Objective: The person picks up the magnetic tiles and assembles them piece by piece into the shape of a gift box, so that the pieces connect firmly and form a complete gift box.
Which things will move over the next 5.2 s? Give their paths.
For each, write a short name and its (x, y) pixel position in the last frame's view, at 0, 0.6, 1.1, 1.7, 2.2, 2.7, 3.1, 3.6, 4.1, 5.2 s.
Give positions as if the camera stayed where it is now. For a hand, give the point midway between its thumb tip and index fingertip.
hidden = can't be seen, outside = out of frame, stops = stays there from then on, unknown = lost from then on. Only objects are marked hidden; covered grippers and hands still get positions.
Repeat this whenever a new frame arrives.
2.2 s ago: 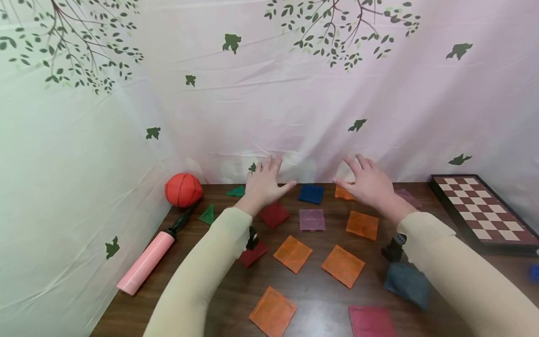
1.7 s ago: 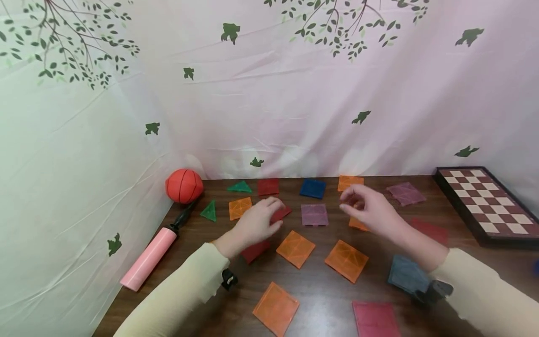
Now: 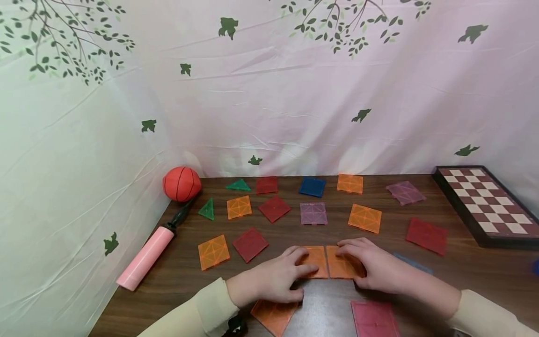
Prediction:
orange square magnetic tile: (365, 218) (363, 217) (351, 225) (341, 231) stops
purple square magnetic tile: (313, 213) (313, 213) (313, 213) (313, 213) (313, 213) (313, 213) (313, 213) (311, 212) (309, 217) (308, 229)
right hand: (349, 271) (367, 228) (358, 236) (348, 242) (344, 245) (343, 246) (342, 257) (342, 265) unknown

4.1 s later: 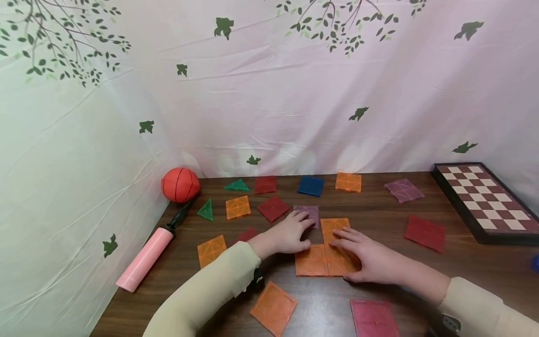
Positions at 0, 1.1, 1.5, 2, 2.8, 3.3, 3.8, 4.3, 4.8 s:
purple square magnetic tile: (307, 216) (307, 228) stops
red square magnetic tile: (425, 233) (425, 233) (419, 229) (400, 228) (363, 230) stops
gray-blue square magnetic tile: (406, 280) (406, 280) (406, 280) (406, 280) (406, 280) (406, 280) (405, 272) (396, 269) (375, 264)
left hand: (318, 233) (325, 257) (328, 260) stops

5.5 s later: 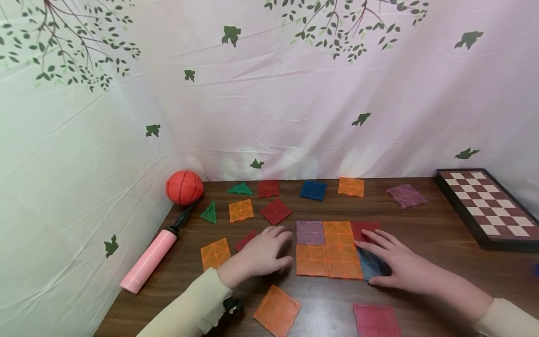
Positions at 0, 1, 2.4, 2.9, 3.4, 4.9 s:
red square magnetic tile: (247, 242) (280, 254) (290, 258) stops
red square magnetic tile: (276, 212) (276, 212) (280, 211) (281, 225) stops
left hand: (295, 248) (286, 271) (288, 226) (288, 241) (292, 246) (306, 260)
right hand: (365, 264) (363, 266) (363, 265) (363, 265) (363, 265) (323, 198)

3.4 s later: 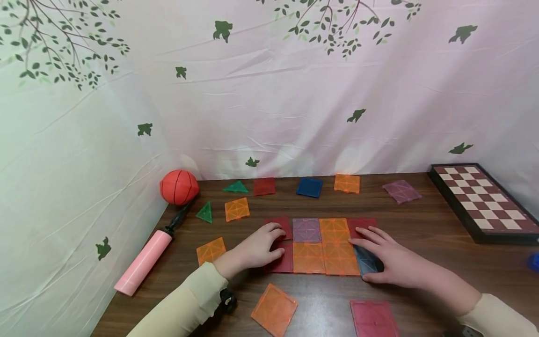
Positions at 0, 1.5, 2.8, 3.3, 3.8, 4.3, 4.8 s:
dark blue square magnetic tile: (309, 188) (308, 187) (330, 207) (334, 205) stops
orange square magnetic tile: (347, 183) (347, 183) (347, 183) (346, 182) (317, 183) (303, 192) (305, 203)
left hand: (288, 244) (303, 259) unknown
right hand: (359, 262) (319, 196) (347, 220) (348, 194) (322, 196) (310, 205) (315, 215)

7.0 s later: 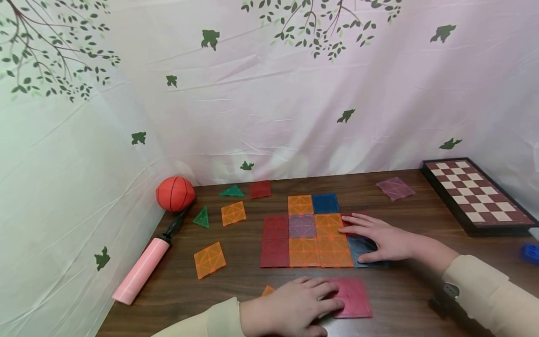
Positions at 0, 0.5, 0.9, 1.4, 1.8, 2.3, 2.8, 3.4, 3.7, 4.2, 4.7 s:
red square magnetic tile: (353, 225) (353, 225) (353, 225) (353, 225) (353, 225) (353, 225) (354, 225) (354, 223) (351, 219) (346, 217) (342, 217)
gray-blue square magnetic tile: (365, 252) (365, 252) (365, 252) (365, 252) (365, 252) (365, 252) (365, 254) (366, 252) (362, 247) (356, 245) (353, 244)
pinkish-red square magnetic tile: (349, 298) (343, 286) (341, 286) (341, 286) (341, 286) (341, 286) (343, 287) (344, 285) (345, 281) (345, 268) (341, 262)
orange square magnetic tile: (268, 292) (275, 303) (279, 310) (279, 308) (299, 294) (306, 286) (317, 298) hidden hidden hidden (301, 261)
left hand: (343, 324) (336, 312) (300, 313) (290, 324) (307, 307) (316, 299) (338, 293) (339, 292) (338, 289) (340, 275) (340, 274)

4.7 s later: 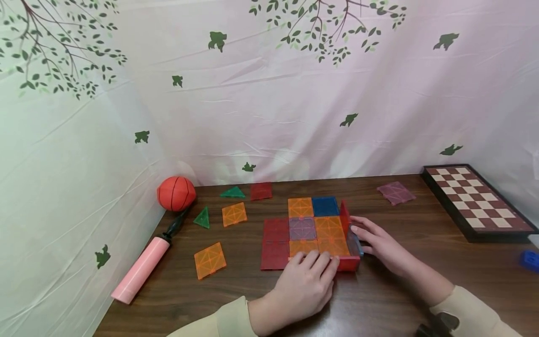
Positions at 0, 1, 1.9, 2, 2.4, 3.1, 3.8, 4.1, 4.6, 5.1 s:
orange square magnetic tile: (304, 248) (304, 248) (304, 248) (304, 248) (304, 248) (303, 249) (296, 239) (291, 233) stops
orange square magnetic tile: (334, 250) (334, 250) (334, 250) (334, 250) (334, 250) (333, 248) (325, 251) (310, 251) (298, 253) (296, 254)
orange square magnetic tile: (328, 228) (328, 228) (328, 228) (328, 228) (328, 228) (329, 228) (333, 232) (331, 239) (327, 247) (325, 249)
purple square magnetic tile: (302, 228) (302, 228) (302, 228) (302, 228) (302, 228) (302, 229) (308, 224) (312, 224) (317, 228) (318, 229)
red square magnetic tile: (344, 219) (344, 218) (344, 218) (344, 218) (344, 218) (344, 218) (349, 226) (345, 248) (338, 261) (335, 264)
gray-blue square magnetic tile: (355, 246) (355, 245) (355, 245) (355, 245) (355, 245) (355, 243) (343, 255) (320, 267) (306, 271) (301, 271)
red square magnetic tile: (275, 256) (275, 256) (280, 250) (282, 249) (286, 247) (286, 245) (283, 228) (283, 219) (287, 216) (288, 215)
red square magnetic tile: (276, 230) (276, 231) (280, 225) (282, 223) (286, 222) (286, 220) (293, 209) (303, 207) (311, 208) (314, 209)
dark blue square magnetic tile: (325, 206) (325, 206) (325, 206) (325, 206) (325, 206) (325, 207) (340, 213) (350, 226) (359, 246) (360, 251)
orange square magnetic tile: (301, 208) (301, 208) (301, 208) (301, 208) (301, 208) (300, 208) (317, 206) (333, 212) (342, 220) (344, 224)
pinkish-red square magnetic tile: (343, 264) (341, 263) (341, 263) (341, 263) (341, 263) (341, 262) (320, 267) (296, 264) (285, 261) (280, 256)
orange square magnetic tile: (303, 262) (305, 263) (305, 263) (305, 263) (305, 263) (305, 262) (289, 250) (277, 236) (275, 228) (275, 226)
left hand: (342, 276) (272, 231) (276, 229) (279, 229) (289, 232) (290, 245) (282, 234) (278, 220) (272, 219) (281, 235)
right hand: (357, 222) (357, 224) (357, 224) (357, 224) (357, 224) (354, 204) (363, 219) (366, 236) (370, 225) (372, 221)

